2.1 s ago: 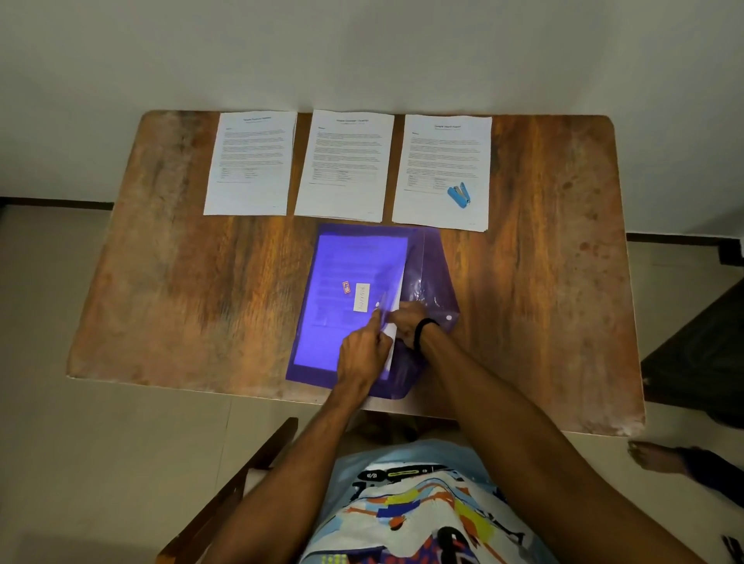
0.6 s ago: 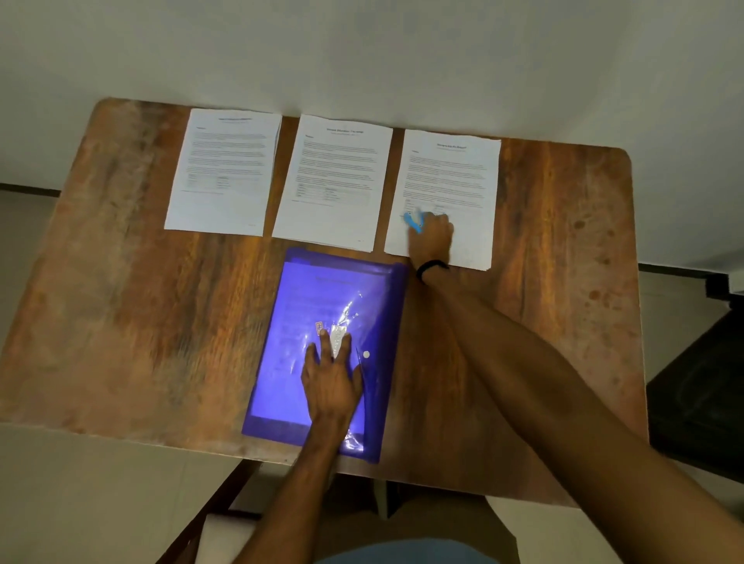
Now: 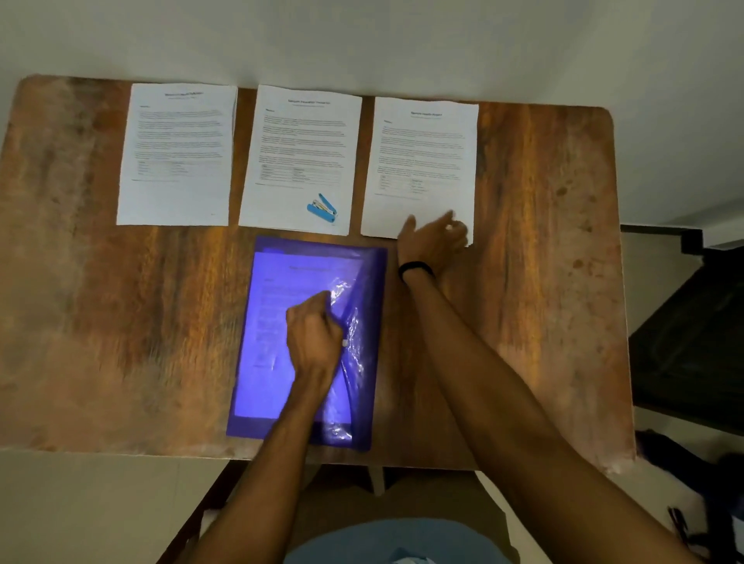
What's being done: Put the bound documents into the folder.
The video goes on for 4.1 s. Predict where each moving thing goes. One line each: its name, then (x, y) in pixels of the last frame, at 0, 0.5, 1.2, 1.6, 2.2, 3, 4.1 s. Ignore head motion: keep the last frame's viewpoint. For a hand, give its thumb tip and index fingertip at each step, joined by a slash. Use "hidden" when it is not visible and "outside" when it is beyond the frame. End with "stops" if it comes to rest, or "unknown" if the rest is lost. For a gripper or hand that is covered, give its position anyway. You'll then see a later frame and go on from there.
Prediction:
stapled white document: (421, 170) (415, 165) (421, 175) (420, 174) (440, 240) (409, 293) (447, 354)
left hand: (318, 317)/(329, 311) (371, 240)/(366, 235) (383, 245)/(375, 231) (384, 246)/(374, 227) (411, 240)/(412, 250) (351, 322)/(348, 308) (400, 396)/(377, 389)
right hand: (412, 216)/(454, 214) (424, 225)/(456, 230) (435, 231)/(487, 226) (433, 220)/(455, 215) (463, 301)/(465, 296) (436, 312)/(428, 308) (478, 375)/(476, 355)

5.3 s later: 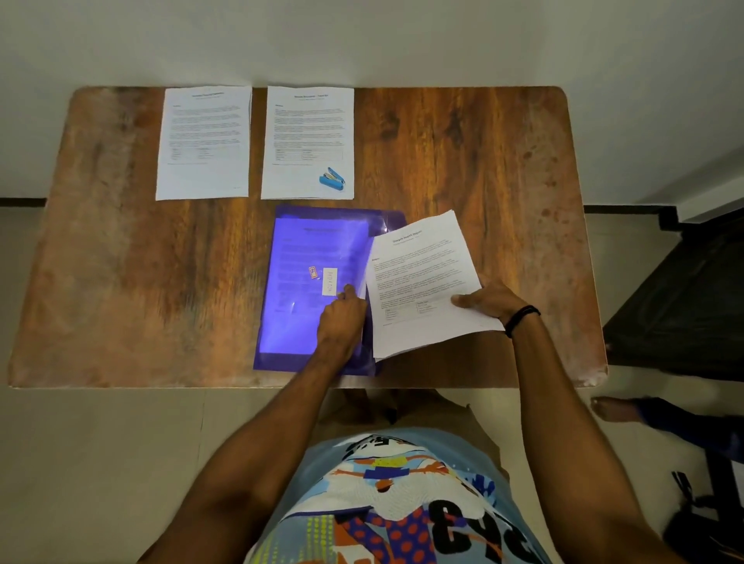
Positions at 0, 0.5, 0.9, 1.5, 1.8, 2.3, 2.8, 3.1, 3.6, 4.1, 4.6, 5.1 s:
purple plastic envelope folder: (322, 288) (321, 290) (339, 285) (336, 287) (336, 284) (334, 289) (328, 296) (286, 308) stops
small blue stapler: (332, 179) (332, 179) (332, 179) (332, 179) (332, 179) (332, 179) (332, 179) (332, 179) (328, 179) (334, 176) (232, 185) (222, 180)
stapled white document: (425, 285) (397, 272) (368, 278) (347, 281) (341, 279) hidden hidden hidden hidden hidden hidden hidden
left hand: (353, 304)/(347, 295) (354, 304)/(346, 286) (368, 298)/(353, 276) (363, 298)/(351, 280) (356, 289)/(351, 282) (374, 307)/(363, 300) (360, 319)/(339, 289) (338, 315)/(315, 291) (272, 312)/(256, 289) (247, 211)/(250, 214) (206, 148)/(210, 142) (283, 151)/(268, 154)
right hand: (450, 302)/(446, 283) (420, 284)/(426, 270) (376, 296)/(380, 287) (363, 295)/(358, 290) (354, 297)/(346, 293) (392, 299)/(381, 299) (372, 271)/(367, 269) (351, 211)/(345, 214) (327, 187)/(338, 177) (326, 179)/(340, 182) (237, 169)/(253, 167) (332, 173)/(368, 179)

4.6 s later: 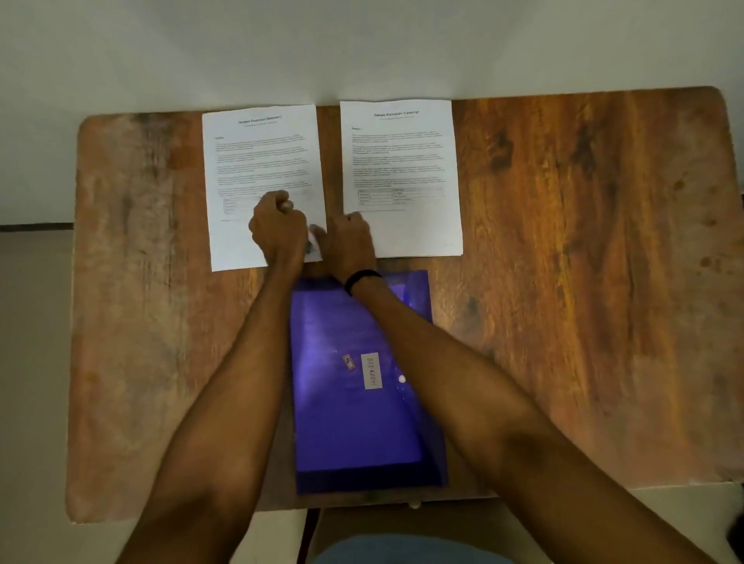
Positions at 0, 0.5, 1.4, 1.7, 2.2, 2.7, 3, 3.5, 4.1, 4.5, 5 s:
purple plastic envelope folder: (365, 379) (365, 379) (365, 379) (365, 379) (365, 379) (345, 357) (347, 355) (344, 354) (344, 357) (338, 357) (346, 352)
small blue stapler: (308, 245) (294, 239) stops
stapled white document: (401, 178) (403, 182) (409, 212) (425, 269) (486, 337) (553, 336) (564, 344) (533, 376) (526, 376) (511, 377) (483, 353)
left hand: (281, 209)/(282, 197) (371, 198)/(346, 197) (369, 255)/(364, 231) (387, 312)/(373, 281) (448, 396)/(417, 368) (417, 411)/(378, 411) (450, 429)/(431, 413) (462, 441)/(457, 410) (428, 412)/(414, 381) (421, 424)/(410, 394) (417, 424)/(415, 384)
right hand: (318, 229)/(333, 221) (434, 223)/(479, 227) (446, 236)/(430, 233) (455, 301)/(453, 276) (533, 376)/(522, 336) (582, 386)/(565, 351) (599, 388)/(576, 353) (565, 387)/(564, 369) (559, 398)/(554, 376) (544, 402)/(539, 382) (513, 378)/(508, 358)

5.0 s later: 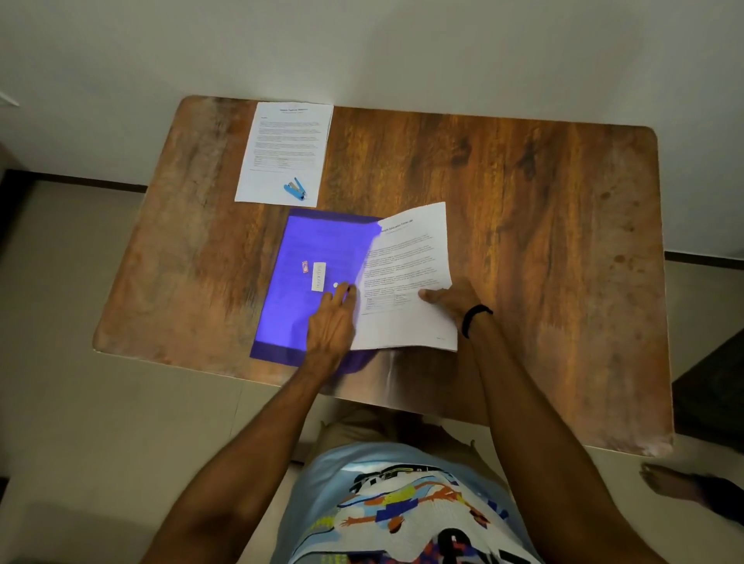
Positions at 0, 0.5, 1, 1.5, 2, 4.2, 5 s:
purple plastic envelope folder: (319, 291) (330, 285) (346, 282) (345, 285) (345, 290) (344, 308) (344, 308)
stapled white document: (403, 280) (373, 279) (357, 279) hidden hidden hidden hidden
stapled white document: (286, 152) (286, 152) (286, 152) (286, 152) (286, 152) (250, 116) (379, 243)
left hand: (340, 318)/(347, 290) (351, 308)/(358, 280) (360, 299)/(370, 277) (376, 312)/(384, 279) (325, 289)/(325, 266) (245, 137)/(251, 142) (340, 277)/(333, 270)
right hand: (417, 296)/(421, 286) (379, 288)/(390, 281) (360, 290)/(359, 293) (399, 294)/(394, 290) (368, 219)/(364, 222) (334, 188)/(336, 194) (391, 260)/(396, 245)

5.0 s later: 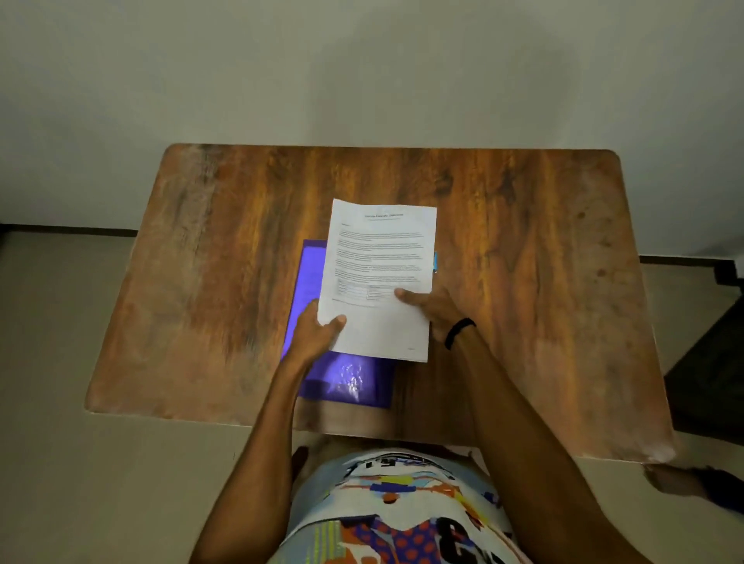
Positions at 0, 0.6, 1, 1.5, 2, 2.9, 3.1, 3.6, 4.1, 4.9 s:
purple plastic envelope folder: (337, 355) (338, 319) (340, 318) (339, 318) (338, 319) (340, 317) (336, 314) (336, 315) (343, 316) (355, 314)
stapled white document: (379, 279) (457, 317) (468, 314) (447, 312) (462, 324) (442, 311) (445, 317) (445, 323) (403, 309) (367, 308)
left hand: (345, 316)/(336, 309) (393, 362)/(364, 356) (424, 386)/(407, 346) (415, 390)/(402, 369) (386, 348)/(368, 327) (373, 344)/(370, 315) (370, 340)/(363, 313) (369, 342)/(363, 318) (371, 341)/(364, 313) (382, 341)/(381, 312)
right hand: (393, 296)/(395, 280) (473, 328)/(472, 313) (484, 318)/(483, 304) (468, 314)/(470, 301) (482, 331)/(485, 316) (456, 328)/(455, 313) (457, 326)/(455, 309) (458, 327)/(456, 311) (417, 321)/(418, 308) (376, 320)/(372, 317)

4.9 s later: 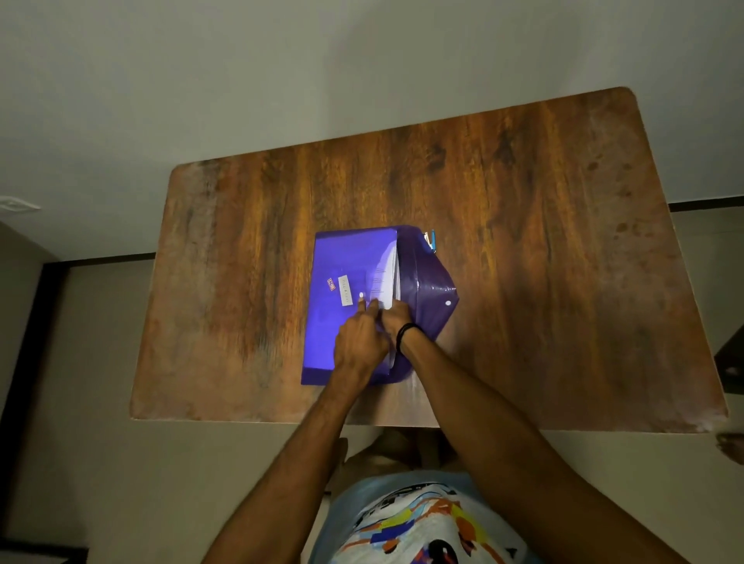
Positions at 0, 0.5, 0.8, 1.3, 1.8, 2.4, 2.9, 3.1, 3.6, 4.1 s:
purple plastic envelope folder: (358, 305) (359, 303) (362, 307) (357, 313) (357, 314) (358, 314) (354, 313) (356, 314) (391, 291) (391, 288)
small blue stapler: (429, 241) (429, 241) (429, 241) (429, 241) (429, 241) (429, 241) (429, 241) (429, 239) (422, 243) (400, 269)
stapled white document: (366, 298) (356, 300) (350, 307) (350, 307) (350, 307) (350, 307) (346, 310) (348, 309) (390, 285) (393, 278)
left hand: (377, 329)/(375, 300) (387, 329)/(387, 301) (386, 321)/(387, 290) (389, 328)/(378, 297) (366, 322)/(373, 298) (367, 330)/(370, 300) (396, 307)/(349, 303) (408, 327)/(356, 305) (373, 339)/(397, 287) (372, 333)/(367, 283)
right hand: (376, 309)/(373, 306) (394, 302)/(389, 298) (437, 310)/(465, 312) (397, 307)/(401, 309) (385, 325)/(389, 321) (377, 319)/(378, 308) (422, 251)/(442, 243) (423, 249)/(440, 235) (433, 256)/(427, 238) (409, 278)/(406, 261)

